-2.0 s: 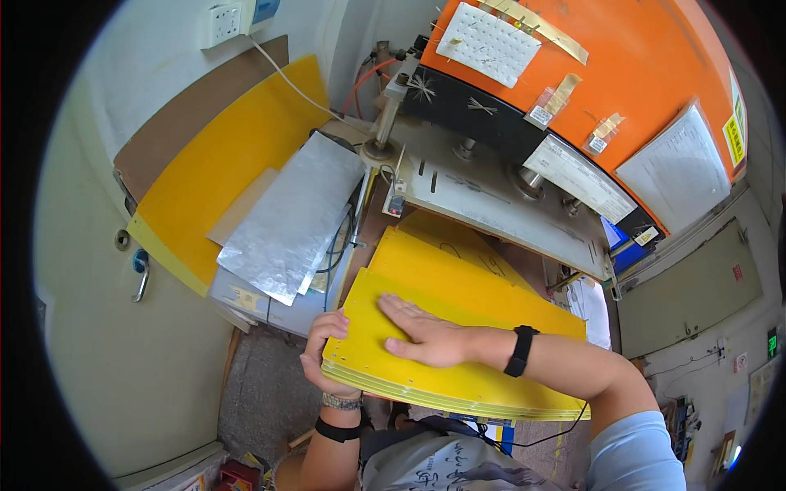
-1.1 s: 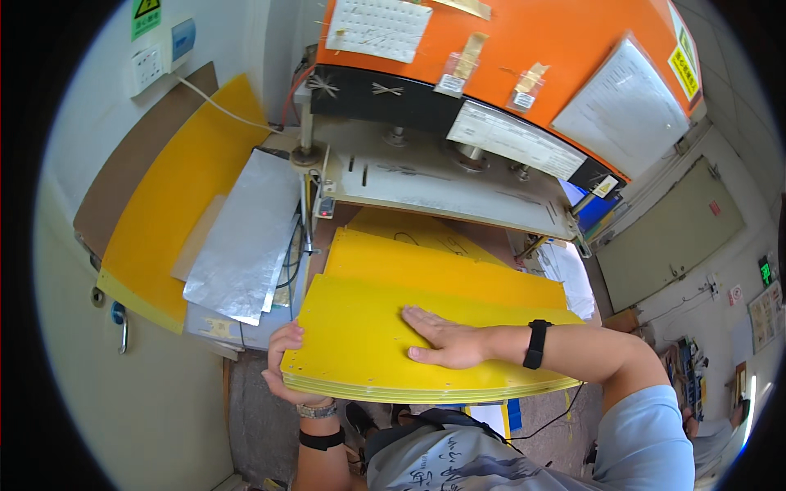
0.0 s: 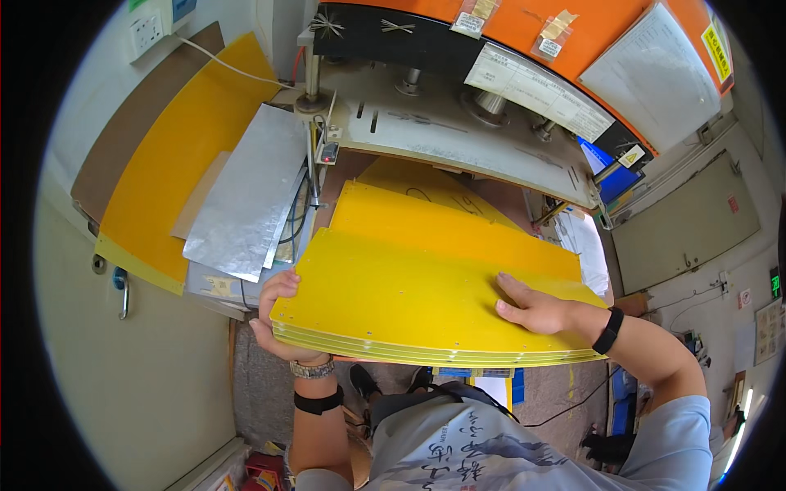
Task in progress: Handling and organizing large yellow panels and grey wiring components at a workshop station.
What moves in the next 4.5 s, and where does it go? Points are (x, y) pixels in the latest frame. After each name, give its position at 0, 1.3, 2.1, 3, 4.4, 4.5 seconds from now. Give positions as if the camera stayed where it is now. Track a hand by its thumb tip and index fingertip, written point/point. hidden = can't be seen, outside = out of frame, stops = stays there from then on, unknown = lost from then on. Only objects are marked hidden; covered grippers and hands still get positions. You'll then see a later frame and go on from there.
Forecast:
multi-layer yellow panel assembly with spacers: (430, 301) (426, 298) (469, 310) (491, 316) (506, 310) (508, 309)
left hand: (252, 322)/(294, 295) (254, 315)/(297, 289) (246, 315)/(281, 293) (235, 316)/(265, 287) (216, 311)/(247, 275) (218, 311)/(249, 276)
right hand: (494, 309)/(500, 280) (537, 302)/(541, 285) unknown

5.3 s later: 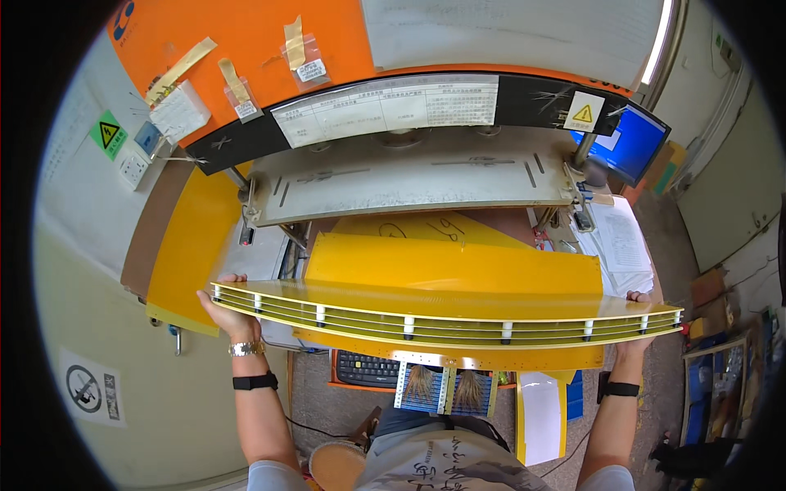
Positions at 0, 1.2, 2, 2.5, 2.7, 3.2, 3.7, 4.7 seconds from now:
multi-layer yellow panel assembly with spacers: (442, 317) (399, 363) (430, 312) (436, 283) (437, 283) (429, 287) (431, 289) (456, 307)
left hand: (201, 294)/(232, 278) (227, 334)/(249, 324) (278, 282)/(311, 293) (296, 270)/(319, 273) (292, 267)/(317, 269) (300, 273)/(322, 276) (299, 272)/(321, 281) (293, 277)/(308, 286)
right hand: (658, 303)/(639, 295) (718, 323)/(706, 318) (677, 293)/(653, 301) (654, 257)/(636, 270) (652, 252)/(633, 267) (643, 250)/(629, 265) (640, 256)/(628, 269) (610, 278)/(606, 295)

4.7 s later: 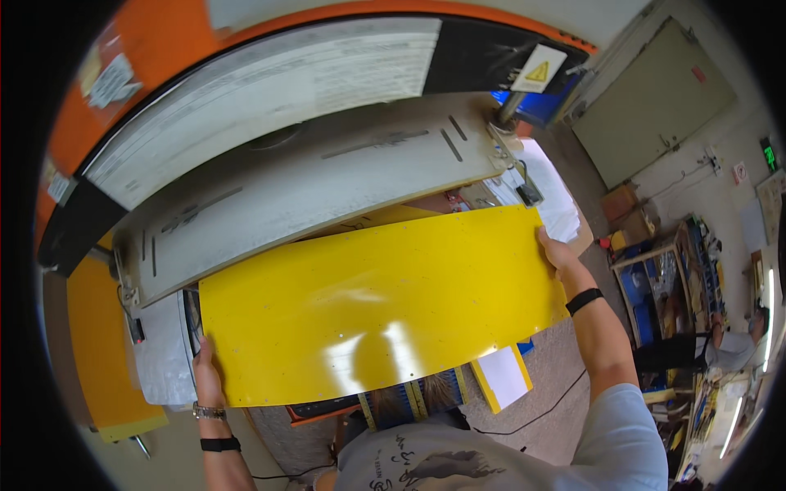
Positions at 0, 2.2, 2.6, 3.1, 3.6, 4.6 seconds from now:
multi-layer yellow panel assembly with spacers: (387, 307) (397, 307) (396, 306) (396, 305) (381, 306) (369, 306)
left hand: (202, 336)/(221, 335) (184, 275)/(192, 274) (194, 355)/(217, 364) (199, 353)/(212, 349) (198, 349)/(201, 347) (255, 332)/(220, 306)
right hand: (539, 227)/(536, 242) (537, 200)/(533, 222) (556, 267)/(544, 281) (554, 267)/(544, 284) (546, 268)/(558, 261) (520, 270)/(539, 240)

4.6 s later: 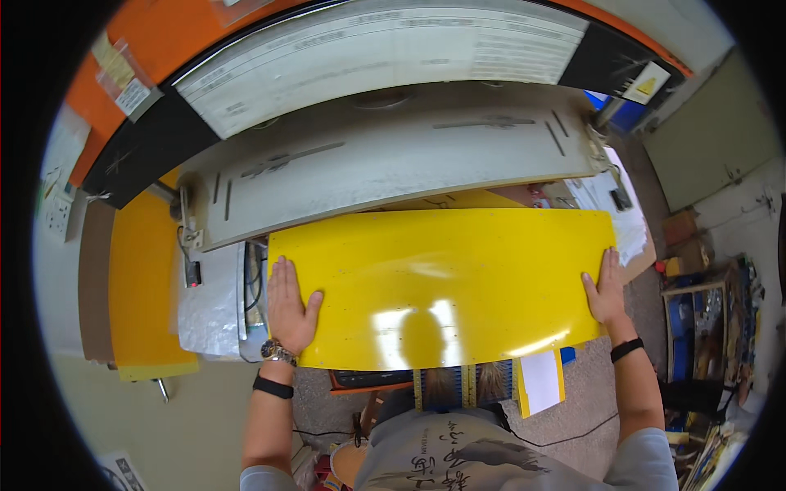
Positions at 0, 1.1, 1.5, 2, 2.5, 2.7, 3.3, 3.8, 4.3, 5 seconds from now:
multi-layer yellow panel assembly with spacers: (442, 286) (460, 289) (463, 286) (479, 285) (496, 281) (497, 282) (493, 282) (488, 283) stops
left hand: (318, 295)/(285, 264) (407, 313)/(380, 270) (405, 314)/(376, 271) (419, 314)/(400, 271) (445, 313)/(433, 274) (458, 306)/(444, 266) (494, 307)/(478, 266) (495, 306)/(484, 266) (488, 301)/(476, 263) (443, 294)/(437, 267)
right hand: (587, 276)/(608, 250) (556, 282)/(584, 252) unknown

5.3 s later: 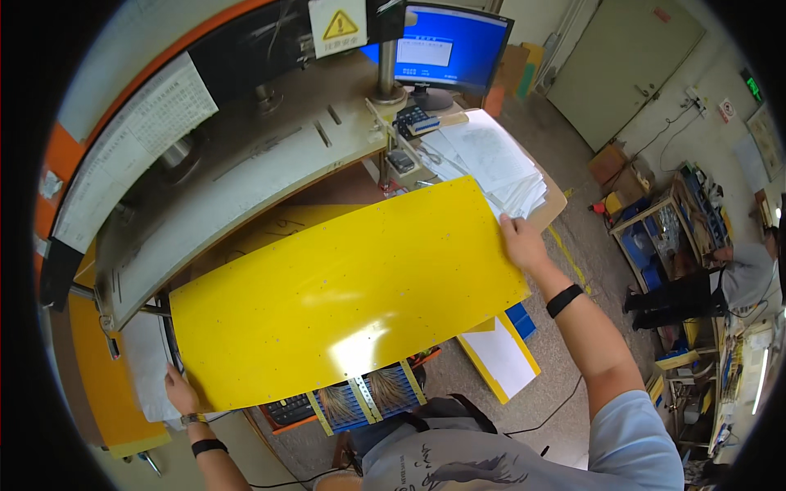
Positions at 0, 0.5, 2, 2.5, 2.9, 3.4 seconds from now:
left hand: (173, 362)/(180, 371) (175, 369)/(191, 367) (172, 308)/(183, 310) (165, 308)/(167, 312) (159, 331)/(162, 331) (183, 315)/(174, 309)
right hand: (498, 221)/(505, 228) (506, 226)/(504, 248) (482, 180)/(490, 205) (467, 176)/(473, 199) (466, 186)/(468, 204) (462, 180)/(479, 172)

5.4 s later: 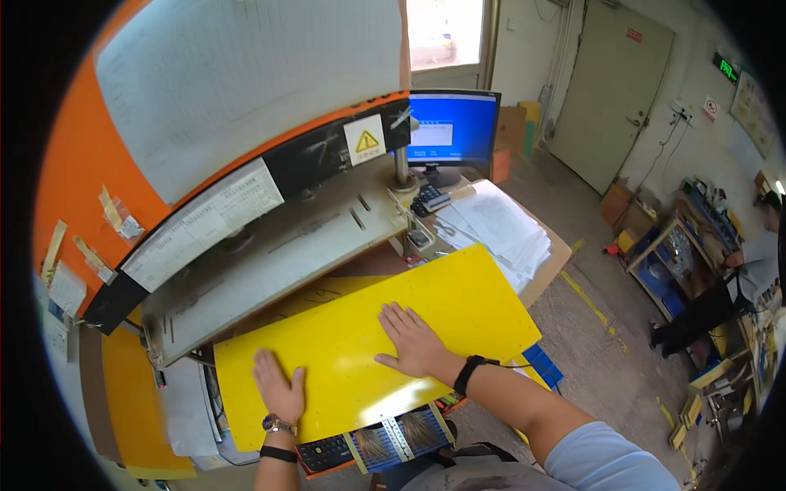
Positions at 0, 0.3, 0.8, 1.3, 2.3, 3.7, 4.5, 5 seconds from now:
left hand: (299, 374)/(266, 355) (333, 369)/(303, 343) (344, 369)/(313, 342) unknown

